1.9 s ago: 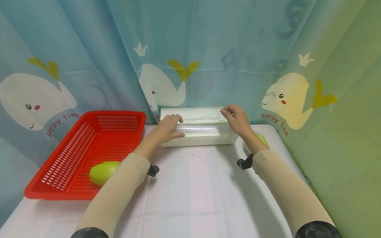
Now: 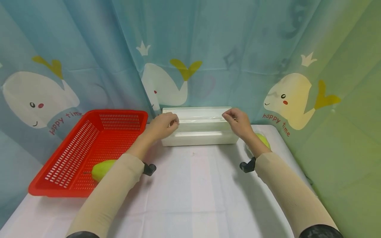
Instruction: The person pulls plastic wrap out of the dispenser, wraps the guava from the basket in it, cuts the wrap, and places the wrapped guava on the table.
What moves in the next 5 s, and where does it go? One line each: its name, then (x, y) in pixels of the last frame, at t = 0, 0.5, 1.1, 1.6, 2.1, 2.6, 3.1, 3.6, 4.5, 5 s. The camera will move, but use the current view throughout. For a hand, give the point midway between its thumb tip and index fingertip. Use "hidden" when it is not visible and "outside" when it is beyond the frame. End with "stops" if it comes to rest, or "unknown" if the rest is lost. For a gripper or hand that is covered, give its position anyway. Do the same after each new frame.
clear plastic wrap sheet: (201, 122) (202, 123) (202, 124) (203, 123) (203, 123) (202, 121) (199, 120) (198, 118) (198, 114) (198, 111)
left hand: (176, 125) (181, 129) (180, 127) (187, 126) (185, 123) (179, 120) (169, 121) (165, 113) (163, 102) (161, 97)
right hand: (224, 115) (225, 116) (225, 116) (225, 116) (225, 115) (227, 112) (226, 110) (229, 109) (232, 100) (232, 97)

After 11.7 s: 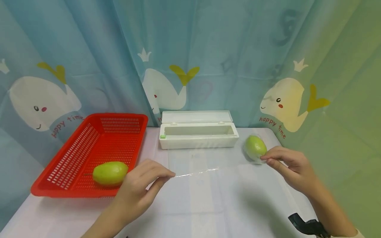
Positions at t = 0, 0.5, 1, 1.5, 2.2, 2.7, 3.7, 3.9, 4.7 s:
clear plastic wrap sheet: (207, 156) (207, 164) (205, 173) (205, 176) stops
left hand: (171, 179) (170, 194) (170, 204) (171, 219) (168, 221) (172, 215) (157, 136) (159, 133) (156, 133)
right hand: (265, 161) (258, 179) (249, 191) (243, 206) (235, 199) (230, 194) (239, 134) (237, 135) (235, 129)

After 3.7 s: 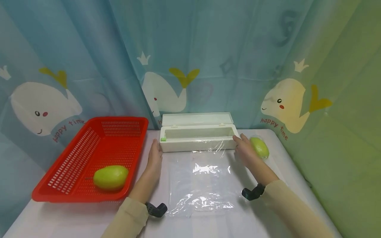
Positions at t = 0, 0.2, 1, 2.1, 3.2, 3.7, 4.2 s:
green guava with stem: (111, 177) (111, 177) (111, 177) (111, 177) (108, 177) (104, 174) (105, 164)
left hand: (157, 138) (159, 136) (156, 136) (108, 154) (109, 176) (105, 174) (103, 165)
right hand: (240, 135) (237, 136) (236, 131) (143, 145) (111, 178) (108, 175) (111, 163)

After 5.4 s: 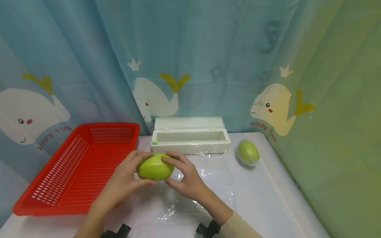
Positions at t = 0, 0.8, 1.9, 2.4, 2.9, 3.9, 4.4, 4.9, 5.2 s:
green guava with stem: (155, 167) (191, 172) (194, 178) stops
clear plastic wrap sheet: (201, 180) (201, 180) (201, 180) (201, 180) (201, 180) (198, 190) (196, 190) (194, 190) (193, 185)
left hand: (155, 170) (186, 172) (188, 177) (186, 178) (177, 207) (154, 223) (159, 225) (155, 218) (155, 211)
right hand: (163, 170) (198, 173) (200, 178) (203, 173) (215, 180) (231, 214) (232, 216) (230, 218) (230, 208)

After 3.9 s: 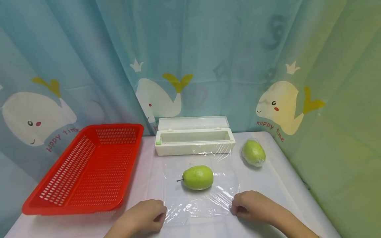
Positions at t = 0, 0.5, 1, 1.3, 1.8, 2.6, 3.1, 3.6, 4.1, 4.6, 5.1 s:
clear plastic wrap sheet: (198, 190) (196, 190) (194, 190) (192, 185) (190, 172) (193, 169) (193, 168) (194, 167) (195, 165) stops
left hand: (158, 224) (163, 226) (158, 219) (159, 211) (159, 191) (198, 209) (204, 188) (205, 172) (204, 168) (204, 167) (200, 162)
right hand: (236, 216) (237, 218) (235, 220) (235, 209) (234, 180) (223, 166) (223, 165) (224, 163) (223, 161) (205, 177) (200, 176)

